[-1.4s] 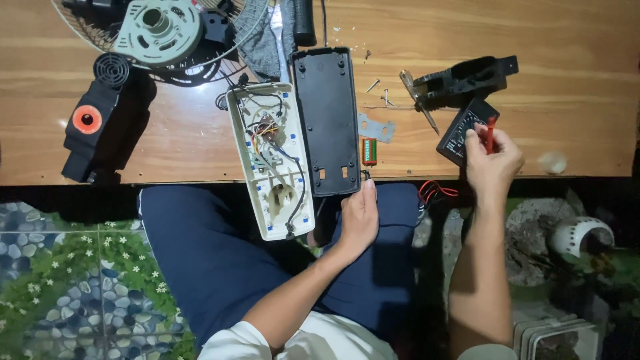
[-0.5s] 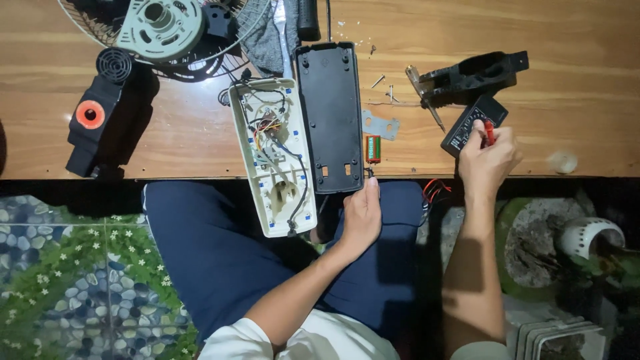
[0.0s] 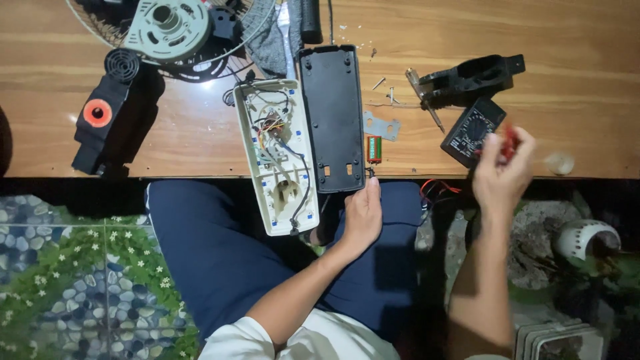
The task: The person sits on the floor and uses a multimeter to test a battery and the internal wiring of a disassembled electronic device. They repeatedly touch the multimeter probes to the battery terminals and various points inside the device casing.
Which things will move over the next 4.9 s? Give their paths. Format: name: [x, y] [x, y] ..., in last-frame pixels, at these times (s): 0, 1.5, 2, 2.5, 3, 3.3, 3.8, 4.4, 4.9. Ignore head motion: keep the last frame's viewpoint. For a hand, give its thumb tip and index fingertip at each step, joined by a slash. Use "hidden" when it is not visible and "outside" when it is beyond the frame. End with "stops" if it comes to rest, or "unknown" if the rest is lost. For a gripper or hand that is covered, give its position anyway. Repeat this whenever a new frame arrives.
red multimeter probe: [509, 143] [383, 177] [382, 177] [382, 175] [388, 180] [395, 180] [382, 142] [384, 151] [384, 152]
right hand: [488, 139]/[508, 132] [385, 189]/[384, 187] [386, 191]/[385, 188] [386, 188]/[384, 185] [390, 193]/[391, 189] [398, 190]/[398, 188] [380, 149]/[371, 137] [383, 159]/[373, 141] [378, 174]/[372, 142]

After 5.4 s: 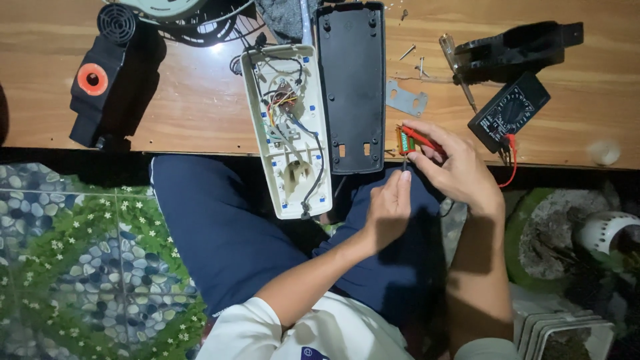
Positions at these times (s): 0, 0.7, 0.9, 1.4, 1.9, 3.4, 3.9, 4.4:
red multimeter probe: [419, 139] [421, 179] [423, 179] [421, 178] [420, 178] [535, 123] [521, 114] [522, 113]
right hand: [413, 158]/[405, 123] [423, 185]/[423, 177] [424, 183]/[425, 176] [424, 182]/[423, 176] [421, 182]/[421, 173] [520, 124]/[531, 119] [512, 115]/[515, 112] [515, 116]/[516, 116]

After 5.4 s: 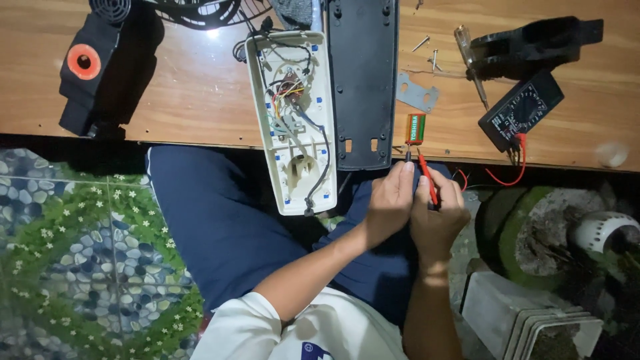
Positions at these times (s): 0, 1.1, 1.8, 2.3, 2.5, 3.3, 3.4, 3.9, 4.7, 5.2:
red multimeter probe: [426, 174] [428, 172] [426, 169] [425, 169] [426, 171] [541, 118] [540, 116] [536, 113] [452, 172] [424, 174]
left hand: [412, 160]/[414, 184] [413, 161]/[416, 181] [412, 161]/[414, 179] [411, 161]/[413, 179] [410, 161]/[413, 179] [411, 174]/[414, 189] [413, 176]/[414, 176] [410, 170]/[410, 188] [406, 163]/[407, 183] [420, 161]/[413, 174]
right hand: [424, 178]/[428, 169] [425, 171]/[428, 165] [425, 170]/[428, 162] [425, 170]/[427, 162] [425, 174]/[428, 167] [526, 116]/[537, 106] [527, 114]/[537, 105] [529, 117]/[532, 112] [442, 173]/[449, 164] [420, 172]/[424, 165]

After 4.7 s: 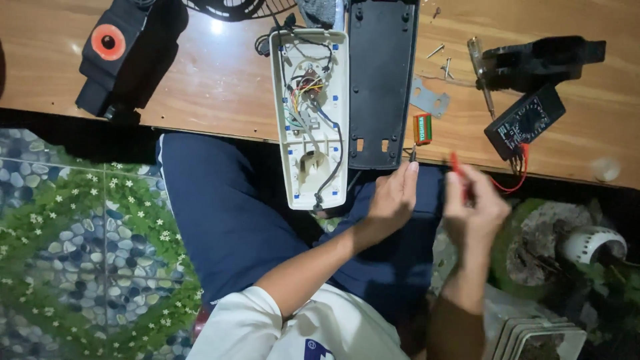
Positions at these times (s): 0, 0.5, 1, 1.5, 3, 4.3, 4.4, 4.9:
red multimeter probe: [459, 174] [432, 174] [434, 173] [438, 172] [452, 170] [431, 146] [432, 145] [440, 143]
green and orange 9V battery: [422, 129] [422, 129] [422, 129] [422, 129] [422, 129] [417, 143] [415, 139] [417, 137]
left hand: [415, 164]/[414, 183] [427, 162]/[419, 175] [428, 164]/[419, 174] [433, 164]/[424, 173] [422, 156]/[427, 178] [423, 180]/[422, 175] [416, 168]/[420, 189] [421, 176]/[422, 187]
right hand: [449, 174]/[457, 166] [428, 172]/[433, 165] [428, 170]/[431, 164] [433, 170]/[436, 163] [449, 167]/[452, 161] [421, 150]/[415, 125] [421, 149]/[415, 120] [433, 146]/[425, 120]

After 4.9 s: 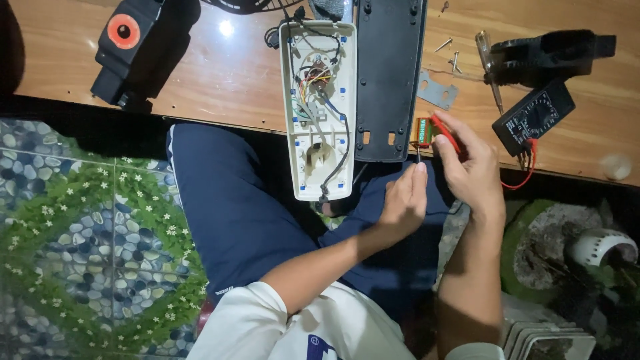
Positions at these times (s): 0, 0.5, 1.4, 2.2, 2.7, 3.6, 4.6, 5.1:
red multimeter probe: [446, 135] [445, 180] [439, 170] [441, 172] [443, 172] [561, 122] [577, 132] [437, 181]
black multimeter probe: [418, 158] [417, 158] [420, 157] [421, 157] [420, 157] [435, 173] [431, 171] [421, 166]
left hand: [426, 170]/[428, 181] [425, 169]/[424, 166] [420, 170]/[430, 166] [427, 173]/[432, 168] [422, 167]/[428, 174] [429, 188]/[434, 188] [431, 186]/[429, 205] [410, 183]/[415, 163]
right hand: [438, 139]/[431, 112] [439, 181]/[443, 158] [432, 169]/[434, 152] [436, 168]/[437, 151] [438, 169]/[438, 154] [542, 115]/[548, 108] [568, 123]/[565, 118] [433, 175]/[436, 171]

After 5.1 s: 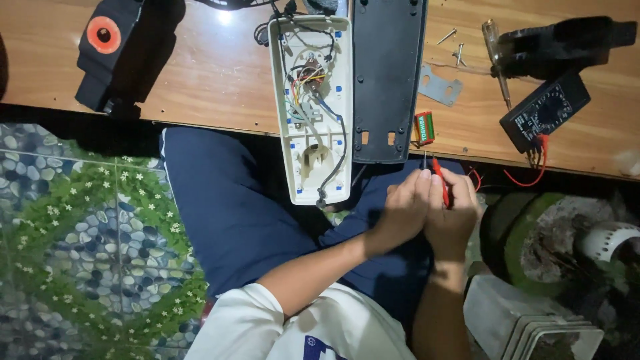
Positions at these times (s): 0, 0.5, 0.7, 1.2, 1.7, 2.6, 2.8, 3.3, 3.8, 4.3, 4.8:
red multimeter probe: [441, 181] [440, 172] [441, 170] [442, 169] [442, 169] [442, 168] [443, 168] [518, 168] [568, 114] [567, 113] [582, 117]
left hand: [413, 182]/[418, 162] [419, 171]/[426, 163] [415, 172]/[420, 158] [420, 168]/[426, 163] [427, 164]/[435, 170] [431, 168]/[433, 168] [427, 168]/[429, 168] [420, 165]/[426, 186] [426, 170]/[429, 191] [430, 172]/[431, 193] [425, 169]/[423, 193]
right hand: [436, 175]/[440, 170] [432, 164]/[435, 159] [434, 164]/[437, 158] [437, 163]/[439, 158] [438, 162]/[439, 157] [436, 161]/[438, 157] [437, 161]/[439, 157] [509, 157]/[520, 160] [555, 113]/[562, 103] [558, 114]/[556, 103] [572, 116]/[581, 111]

